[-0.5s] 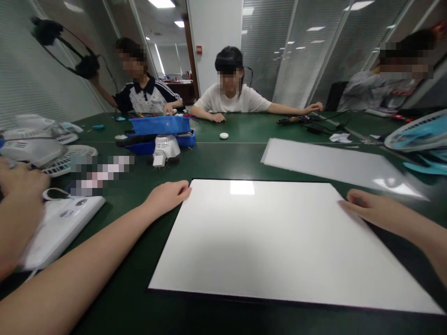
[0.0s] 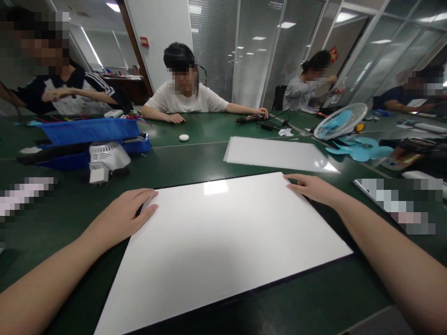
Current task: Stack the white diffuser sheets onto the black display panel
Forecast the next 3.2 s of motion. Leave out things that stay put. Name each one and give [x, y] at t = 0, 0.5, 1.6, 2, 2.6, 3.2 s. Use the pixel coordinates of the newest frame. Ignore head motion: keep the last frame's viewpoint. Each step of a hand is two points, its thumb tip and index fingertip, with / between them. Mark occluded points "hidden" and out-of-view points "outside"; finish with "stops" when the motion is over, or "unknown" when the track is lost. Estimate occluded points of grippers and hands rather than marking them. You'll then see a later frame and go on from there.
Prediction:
translucent white diffuser sheet: [276, 154] [276, 154] [276, 154] [276, 154] [275, 152] [241, 134]
left hand: [156, 206]/[158, 195] [218, 263]/[232, 239] [241, 294]/[251, 263] [242, 295]/[251, 266] [239, 278]/[249, 264] [193, 191]/[191, 171]
right hand: [287, 184]/[285, 178] [287, 184]/[285, 178] [283, 167]/[285, 161] [283, 166]/[287, 158] [280, 163]/[289, 158] [284, 167]/[286, 157]

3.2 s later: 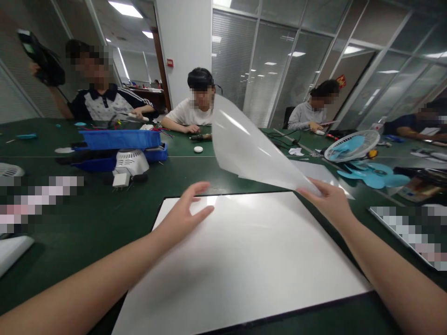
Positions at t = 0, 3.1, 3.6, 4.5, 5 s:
translucent white diffuser sheet: [258, 154] [244, 245] [246, 243] stops
right hand: [298, 188]/[300, 178] [298, 205]/[308, 209] [298, 206]/[308, 210] [298, 206]/[307, 210] [299, 208]/[295, 192]

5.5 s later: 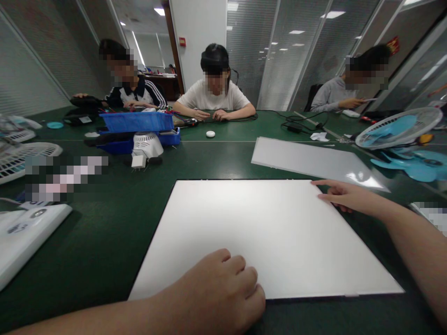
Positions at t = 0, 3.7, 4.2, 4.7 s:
left hand: [251, 304]/[254, 296] [254, 302]/[253, 300] [253, 301]/[245, 304] [254, 306]/[250, 310]
right hand: [316, 195]/[311, 186] [339, 165]/[345, 166] unknown

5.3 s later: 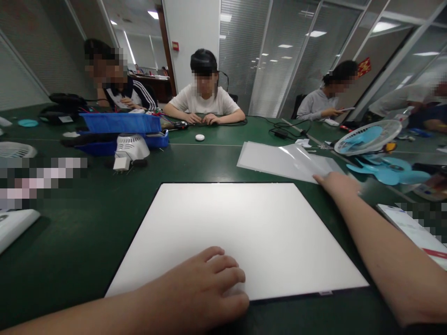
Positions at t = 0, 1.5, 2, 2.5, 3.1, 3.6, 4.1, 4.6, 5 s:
translucent white diffuser sheet: [290, 162] [227, 221] [238, 236] [239, 228] [239, 233] stops
left hand: [231, 314]/[242, 306] [219, 275]/[238, 259] [228, 291]/[239, 274] [237, 306]/[238, 284] [226, 294]/[233, 276] [228, 301]/[231, 272] [228, 301]/[229, 273] [228, 301]/[231, 274] [221, 277]/[230, 271]
right hand: [313, 175]/[328, 181] [307, 173]/[302, 161] [303, 196]/[299, 184] unknown

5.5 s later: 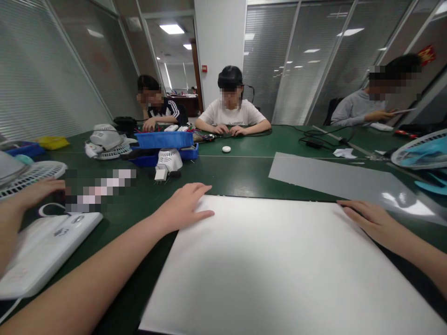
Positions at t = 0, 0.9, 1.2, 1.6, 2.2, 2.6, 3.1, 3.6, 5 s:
left hand: [215, 213]/[216, 194] [206, 209]/[203, 198] [207, 209]/[204, 198] [207, 209]/[204, 198] outside/[271, 304] [153, 163]/[142, 157] [143, 173]/[122, 164] [245, 257]/[250, 252] outside

